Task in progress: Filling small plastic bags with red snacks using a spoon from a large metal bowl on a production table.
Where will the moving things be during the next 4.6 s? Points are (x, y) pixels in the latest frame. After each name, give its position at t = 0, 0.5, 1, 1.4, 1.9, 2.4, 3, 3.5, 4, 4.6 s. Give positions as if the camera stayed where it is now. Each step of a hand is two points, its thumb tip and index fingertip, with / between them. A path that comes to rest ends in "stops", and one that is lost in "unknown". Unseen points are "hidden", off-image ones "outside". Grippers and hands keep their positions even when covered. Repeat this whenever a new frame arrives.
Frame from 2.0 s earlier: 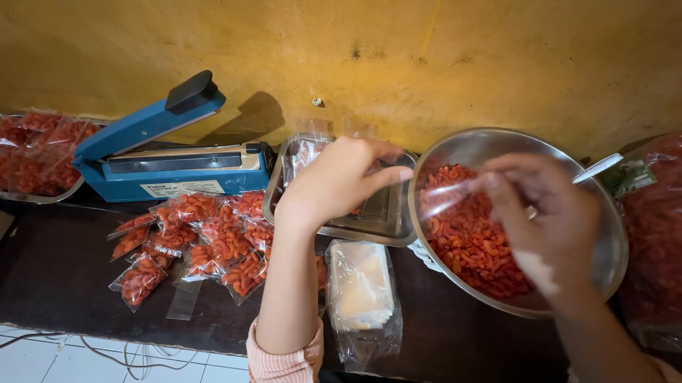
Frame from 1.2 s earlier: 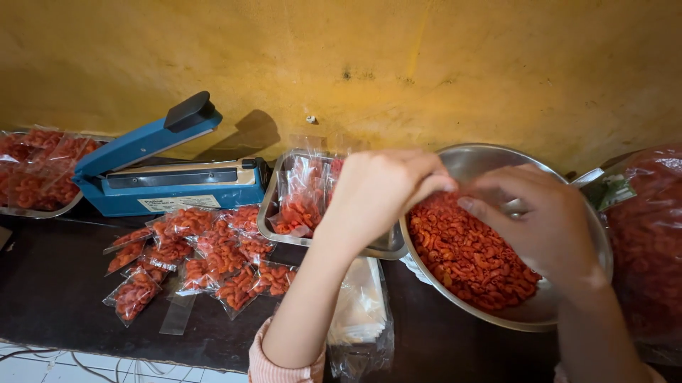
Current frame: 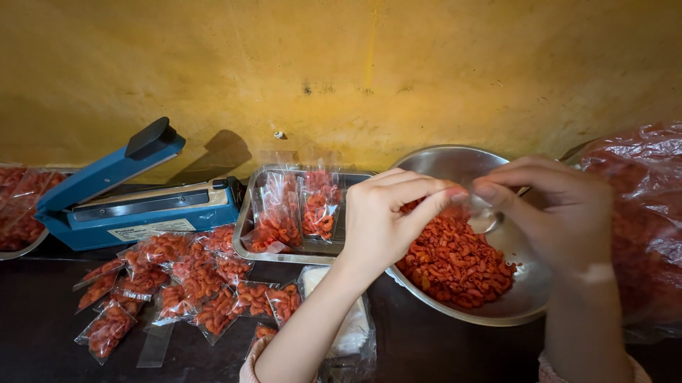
small clear plastic bag: (467, 202) (475, 192) (453, 177) (448, 180) (445, 180) (439, 181) (440, 182) (442, 189) (440, 198) (443, 204)
metal spoon: (511, 200) (511, 200) (511, 200) (517, 194) (494, 191) (493, 170) (490, 171) (487, 171) (496, 172) (506, 174)
left hand: (454, 192)/(461, 193) (460, 190)/(478, 171) (447, 183)/(447, 181) (439, 189)/(440, 190) (431, 185)/(431, 184) (428, 187)/(426, 180) (425, 189)/(423, 180) (430, 192)/(432, 187) (432, 202)/(437, 196) (426, 205)/(437, 198)
right hand: (476, 186)/(480, 182) (500, 177)/(509, 167) (543, 162)/(550, 146) (545, 169)/(555, 152) (511, 162)/(500, 169) (530, 146)/(516, 149) (524, 148)/(509, 157) (520, 149)/(506, 160) stops

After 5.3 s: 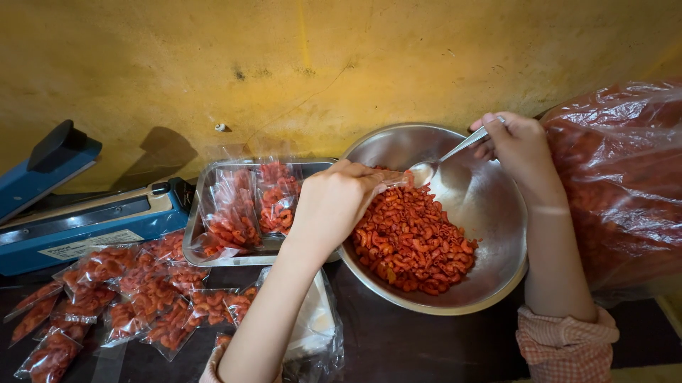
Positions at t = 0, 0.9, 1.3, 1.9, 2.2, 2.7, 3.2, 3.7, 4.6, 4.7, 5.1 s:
metal spoon: (453, 152) (439, 160) (429, 165) (456, 147) (460, 146) (480, 129) (483, 139) (477, 139) (466, 134) (464, 136) (461, 139)
left hand: (379, 184)/(373, 184) (382, 188)/(380, 184) (382, 189)/(381, 188) (378, 176)/(377, 171) stops
right hand: (487, 118)/(471, 129) (472, 129)/(456, 134) (462, 144)/(447, 143) (497, 116)/(489, 107) (495, 113)/(483, 111) (545, 95)/(536, 90) (535, 93)/(527, 88) (527, 92)/(520, 89) (514, 93)/(507, 90) (510, 93)/(503, 93) (505, 95)/(497, 93)

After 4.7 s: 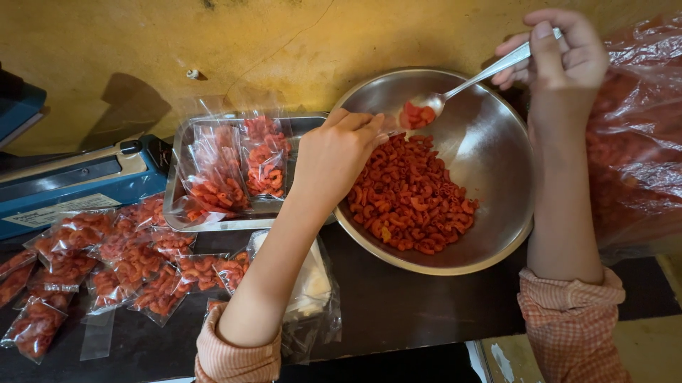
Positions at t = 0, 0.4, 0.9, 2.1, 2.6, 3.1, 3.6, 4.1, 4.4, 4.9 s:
metal spoon: (475, 80) (472, 84) (476, 82) (469, 77) (465, 76) (460, 76) (475, 57) (484, 60) (475, 67) (474, 68)
left hand: (383, 140)/(377, 121) (383, 140)/(376, 118) (384, 141)/(384, 123) (385, 141)/(383, 130) (384, 137)/(379, 117) (382, 133)/(379, 114) (380, 127)/(386, 118) (379, 126)/(386, 133) (380, 127)/(383, 114) (379, 126)/(384, 116)
right hand: (536, 23)/(527, 23) (531, 25)/(521, 23) (529, 23)/(528, 21) (515, 30)/(514, 33) (516, 39)/(515, 39) (520, 45)/(517, 43) (559, 19)/(554, 21) (571, 16)/(567, 19) (556, 21)/(549, 25) (558, 18)/(549, 22)

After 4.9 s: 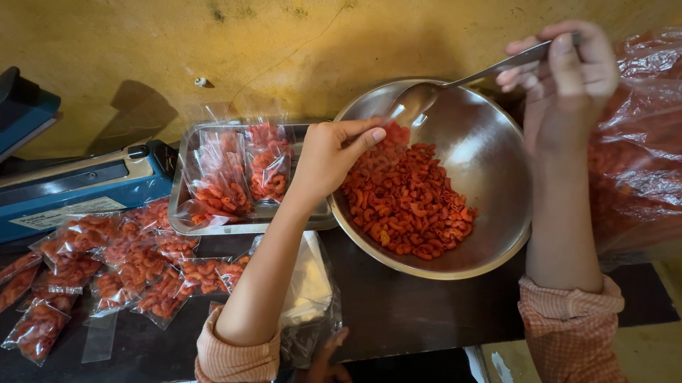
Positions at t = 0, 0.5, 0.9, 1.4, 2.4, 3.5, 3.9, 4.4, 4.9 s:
small clear plastic bag: (388, 143) (388, 142) (386, 144) (383, 148) (383, 150) (354, 113) (327, 84) (352, 85) (355, 88)
metal spoon: (473, 78) (473, 84) (477, 82) (466, 91) (438, 112) (440, 109) (437, 116) (439, 111) (445, 105)
left hand: (382, 132)/(386, 123) (381, 130)/(385, 121) (378, 125)/(383, 120) (378, 128)/(386, 122) (380, 131)/(386, 123) (329, 97)/(340, 71) (303, 81)/(309, 51) (378, 134)/(358, 71) (383, 135)/(364, 82)
right hand: (552, 32)/(543, 35) (547, 37)/(539, 42) (555, 36)/(550, 40) (530, 47)/(522, 51) (494, 71)/(476, 82) (475, 78)/(455, 83) (473, 84)/(453, 94) (483, 78)/(466, 76) (504, 63)/(488, 61)

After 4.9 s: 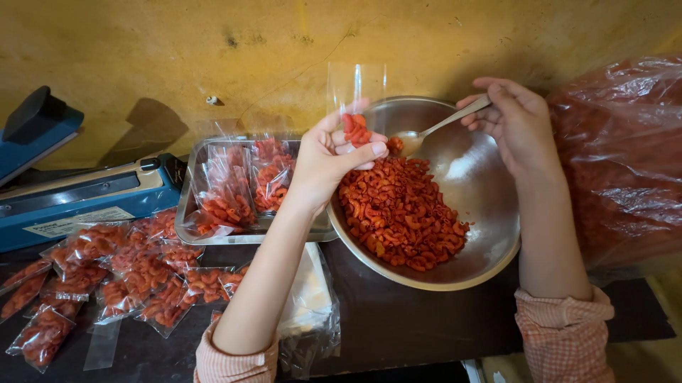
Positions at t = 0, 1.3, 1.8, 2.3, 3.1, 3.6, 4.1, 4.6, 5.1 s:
small clear plastic bag: (357, 109) (364, 115) (367, 116) (390, 137) (397, 145) stops
metal spoon: (441, 124) (450, 119) (456, 114) (496, 89) (474, 100) (444, 117) (472, 104) (450, 117) (472, 115)
left hand: (382, 152)/(365, 103) (384, 153)/(378, 112) (386, 154)/(379, 114) (399, 180)/(395, 123) (401, 189)/(399, 134) (402, 184)/(397, 145) (398, 182)/(390, 132) (399, 183)/(387, 128) (399, 182)/(403, 138)
right hand: (496, 87)/(481, 84) (499, 82)/(482, 80) (516, 76)/(498, 74) (594, 57)/(570, 55) (563, 52)/(544, 55) (502, 101)/(487, 96) (567, 63)/(547, 68) (522, 88)/(499, 91) (526, 61)/(510, 69)

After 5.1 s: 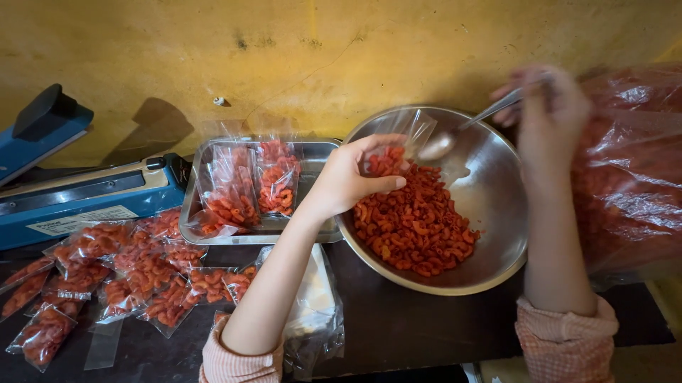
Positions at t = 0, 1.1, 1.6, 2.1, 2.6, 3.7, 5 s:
metal spoon: (476, 119) (457, 142) (453, 140) (443, 140) (445, 139) (437, 144) (457, 131)
right hand: (530, 68)/(514, 75) (491, 99)/(475, 110) (488, 101)/(473, 111) (478, 107)/(462, 115) (484, 104)/(468, 111) (474, 110)/(460, 113) (516, 91)/(506, 82)

